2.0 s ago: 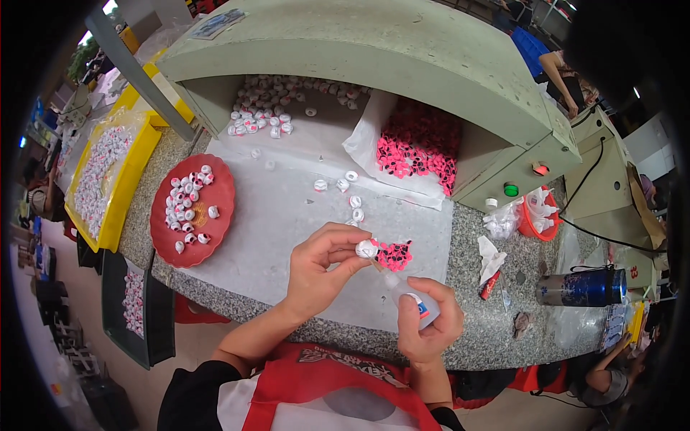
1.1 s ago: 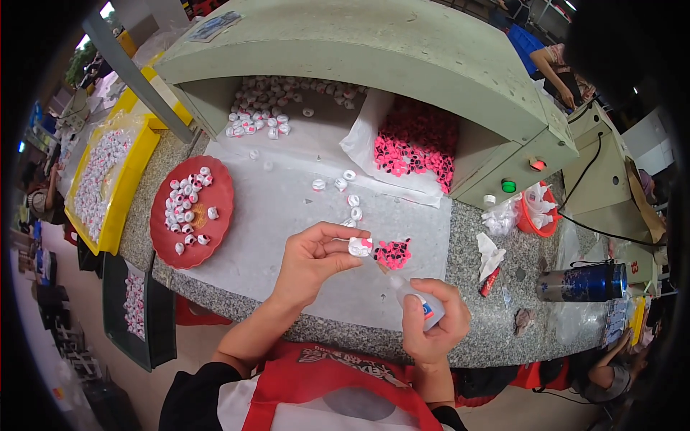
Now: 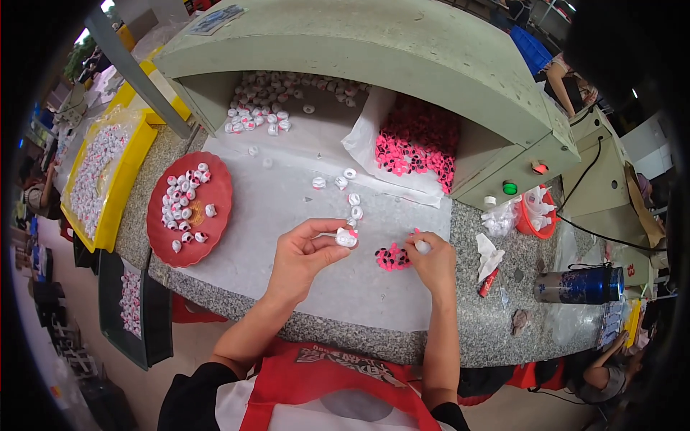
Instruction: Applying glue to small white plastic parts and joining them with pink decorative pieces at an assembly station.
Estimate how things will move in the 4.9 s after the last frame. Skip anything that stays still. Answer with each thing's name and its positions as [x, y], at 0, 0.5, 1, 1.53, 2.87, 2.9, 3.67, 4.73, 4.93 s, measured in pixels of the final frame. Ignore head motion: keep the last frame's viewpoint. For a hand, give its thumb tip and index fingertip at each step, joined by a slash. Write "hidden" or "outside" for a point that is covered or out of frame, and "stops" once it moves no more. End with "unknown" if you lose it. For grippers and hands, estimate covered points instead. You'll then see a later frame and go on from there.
clear glue bottle with blue label: [423, 247] [387, 250] [409, 247] [416, 283] [409, 284] [410, 284] [440, 274] [417, 289] [397, 277]
small white plastic part: [346, 237] [335, 234] [344, 239] [371, 257] [367, 261] [367, 260] [383, 265] [382, 280] [357, 267]
crumpled white tissue: [488, 256] [488, 256] [488, 256] [488, 256] [488, 256] [488, 256] [402, 245] [471, 233] [471, 233]
left hand: [344, 252]/[344, 225] [334, 248]/[331, 222] [341, 252]/[338, 227] [365, 267]/[371, 243] [363, 270]/[369, 248] [362, 268]/[369, 247] [369, 261]/[383, 255] [374, 292]/[379, 271] [353, 279]/[356, 262]
right hand: [405, 245]/[410, 241] [380, 255]/[389, 244] [390, 244]/[394, 237] [383, 276]/[387, 267] [377, 272]/[382, 260] [378, 271]/[382, 259] [415, 262]/[419, 251] [383, 290]/[389, 274] [363, 275]/[369, 268]

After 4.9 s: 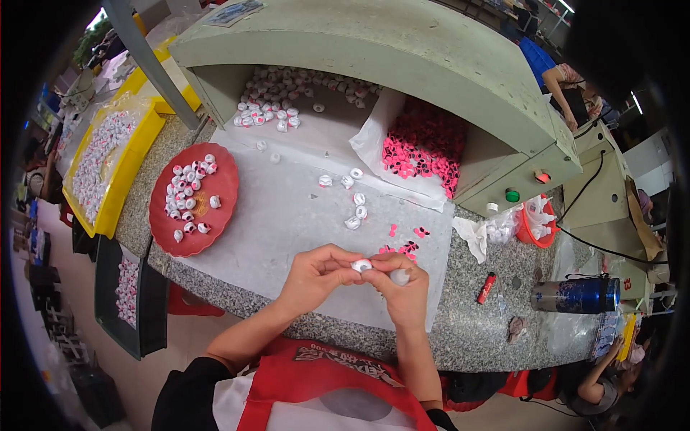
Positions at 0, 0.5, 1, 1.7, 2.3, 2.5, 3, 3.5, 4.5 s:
clear glue bottle with blue label: [400, 277] [411, 258] [438, 288] [417, 310] [419, 310] [421, 312] [424, 315] [420, 228] [427, 269]
small white plastic part: [353, 223] [360, 231] [369, 239] [372, 248] [370, 246] [370, 249] [367, 248] [359, 242] [367, 245]
left hand: [356, 277]/[360, 260] [365, 235]/[362, 221] [364, 251]/[369, 228] [369, 260]/[368, 236] [365, 258]/[366, 232] [364, 262]/[366, 235] [362, 263]/[363, 237] [359, 258]/[357, 235] [362, 257]/[369, 232]
right hand: [367, 273]/[373, 266] [389, 258]/[405, 243] [437, 285]/[447, 264] [400, 301]/[414, 287] [405, 301]/[416, 289] [403, 304]/[416, 291] [409, 305]/[420, 294] [405, 227]/[408, 220] [387, 260]/[390, 254]

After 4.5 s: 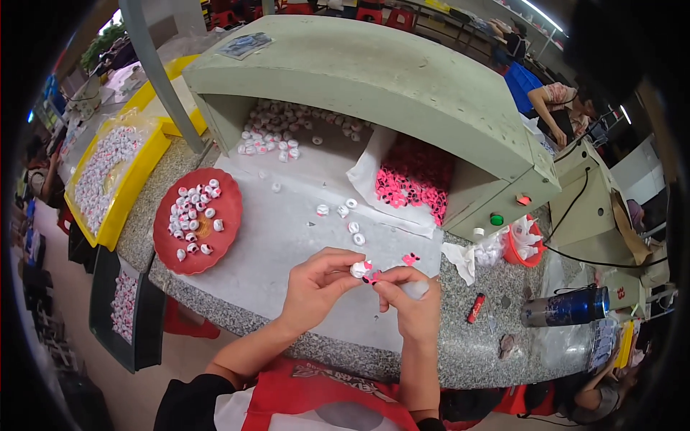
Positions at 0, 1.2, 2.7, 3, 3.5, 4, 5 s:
clear glue bottle with blue label: [415, 290] [408, 299] [409, 295] [402, 293] [380, 280] [389, 282] [403, 322]
small white plastic part: [360, 269] [371, 280] [373, 289] [368, 288] hidden hidden hidden
small white plastic part: [321, 209] [321, 209] [321, 209] [321, 209] [321, 209] [335, 241] [363, 264]
left hand: [356, 280]/[362, 258] [362, 289]/[375, 270] [365, 299]/[366, 279] [361, 297]/[363, 278] [236, 209]/[232, 193] [338, 248]/[343, 235] [358, 277]/[358, 254]
right hand: [378, 282]/[381, 277] [376, 291]/[382, 278] [376, 293]/[382, 278] [371, 289]/[375, 283] [354, 275]/[363, 265] [377, 286]/[390, 273] [389, 314]/[400, 302]

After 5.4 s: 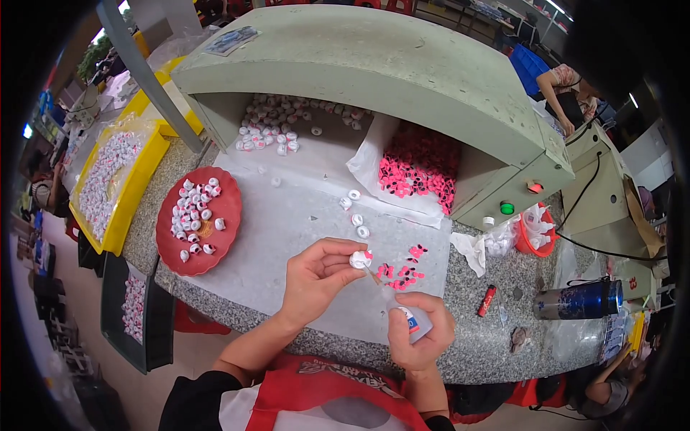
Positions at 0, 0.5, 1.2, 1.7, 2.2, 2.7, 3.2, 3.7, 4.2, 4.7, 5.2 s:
clear glue bottle with blue label: [410, 319] [415, 317] [427, 275] [441, 258] [407, 257] [387, 269] [417, 252] [429, 272] [407, 287] [406, 293] [404, 295]
small white plastic part: [360, 259] [362, 258] [350, 259] [331, 245] [327, 248] [328, 258] [326, 253] [350, 264] [359, 270] [360, 277] [358, 280]
pink and black decorative piece: hidden hidden hidden hidden hidden hidden [389, 252] [387, 270] [364, 276] [371, 281] [370, 281]
left hand: [358, 271]/[357, 248] [358, 272]/[357, 246] [351, 271]/[352, 248] [329, 259]/[327, 234] [323, 262]/[321, 239] [334, 267]/[333, 247] [331, 267]/[328, 245] [351, 277]/[350, 253] [356, 286]/[360, 262] [359, 284]/[366, 267] [356, 286]/[364, 267]
right hand: [395, 309]/[403, 298] [400, 308]/[409, 296] [422, 278]/[423, 262] [425, 253]/[428, 252] [398, 263]/[402, 257] [380, 273]/[388, 264] [391, 256]/[391, 248] [396, 276]/[398, 267] [370, 280]/[379, 276] [370, 289]/[375, 270] [368, 290]/[372, 276]

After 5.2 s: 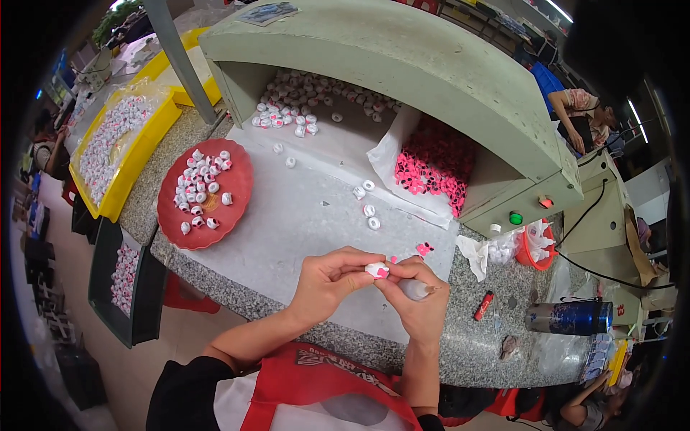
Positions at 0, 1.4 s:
clear glue bottle with blue label: [415, 290] [404, 300]
left hand: [368, 276]/[378, 257] [355, 268]/[377, 261]

